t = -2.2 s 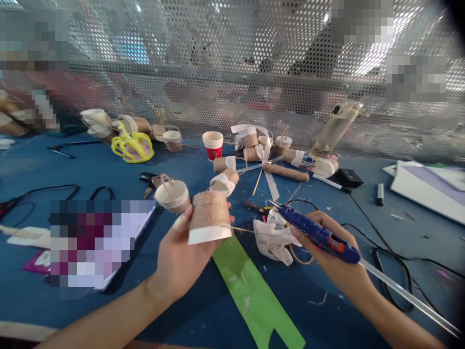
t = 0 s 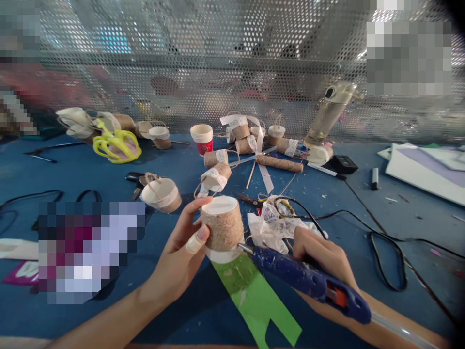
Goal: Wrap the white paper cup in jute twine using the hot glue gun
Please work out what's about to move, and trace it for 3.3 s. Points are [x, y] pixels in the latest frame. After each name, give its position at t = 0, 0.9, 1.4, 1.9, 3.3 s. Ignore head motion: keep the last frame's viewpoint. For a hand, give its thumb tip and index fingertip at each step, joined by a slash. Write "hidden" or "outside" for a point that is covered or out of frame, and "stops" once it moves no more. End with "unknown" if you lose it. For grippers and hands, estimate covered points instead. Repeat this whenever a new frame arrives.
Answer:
left hand: [206, 225]/[207, 203] [211, 222]/[216, 198] [206, 220]/[211, 197] [210, 218]/[218, 199] [204, 215]/[222, 204]
right hand: [291, 255]/[308, 270] [287, 259]/[304, 272] [292, 269]/[304, 270] stops

